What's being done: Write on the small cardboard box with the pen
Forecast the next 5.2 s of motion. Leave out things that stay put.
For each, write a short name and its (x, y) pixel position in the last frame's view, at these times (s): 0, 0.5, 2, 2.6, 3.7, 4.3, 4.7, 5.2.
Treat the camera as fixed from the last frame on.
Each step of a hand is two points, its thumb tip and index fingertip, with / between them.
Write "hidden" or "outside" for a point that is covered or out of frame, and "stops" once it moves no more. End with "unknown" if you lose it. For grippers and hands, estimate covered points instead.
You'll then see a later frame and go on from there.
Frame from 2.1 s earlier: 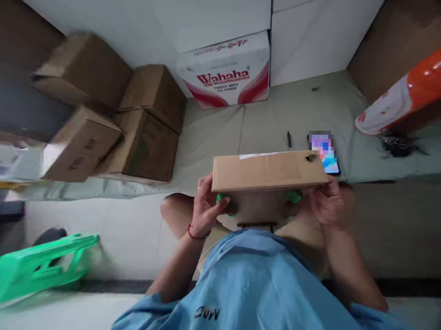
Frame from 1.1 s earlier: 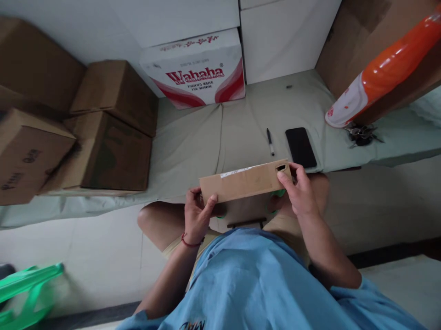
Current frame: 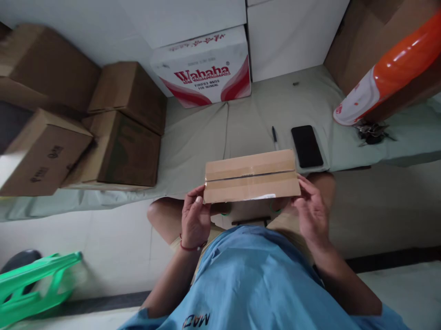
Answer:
small long cardboard box: (251, 178) (241, 174) (246, 171) (244, 181) (244, 166) (239, 171) (232, 164) (232, 164)
left hand: (201, 198)/(201, 188) (210, 199)/(198, 188) (208, 180)/(204, 184) (212, 175)/(201, 192) (206, 197)/(193, 164) (224, 192)/(212, 173) (208, 188)/(210, 181) (250, 162)/(259, 153)

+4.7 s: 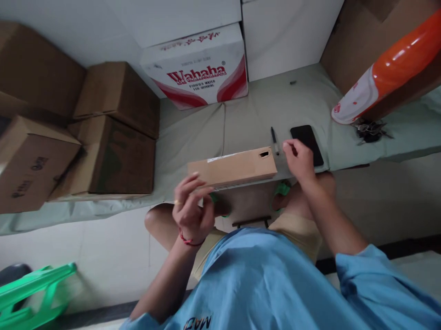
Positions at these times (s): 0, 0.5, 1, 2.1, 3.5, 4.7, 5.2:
black and white pen: (274, 140) (271, 141) (292, 126) (272, 143) (274, 143) (277, 142) (285, 145)
left hand: (210, 195)/(213, 188) (251, 165)/(260, 155) (253, 164)/(257, 157) (255, 163)/(259, 157) (255, 162)/(260, 157) (254, 163)/(257, 163) (254, 163)/(258, 162)
right hand: (282, 144)/(278, 147) (272, 139)/(270, 141) (289, 122)/(295, 127) (271, 139)/(270, 146) (271, 139)/(271, 145) (270, 140)/(271, 147) (277, 141)/(276, 147)

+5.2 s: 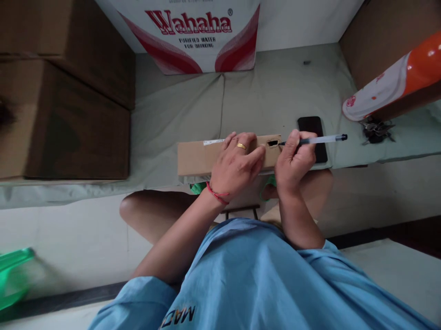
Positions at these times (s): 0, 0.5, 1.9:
black and white pen: (313, 140) (319, 146) (291, 147)
left hand: (261, 156)/(264, 154) (259, 158)/(264, 154) (256, 166)/(254, 131)
right hand: (297, 133)/(289, 139) (309, 134)/(298, 125) (368, 151)/(363, 145)

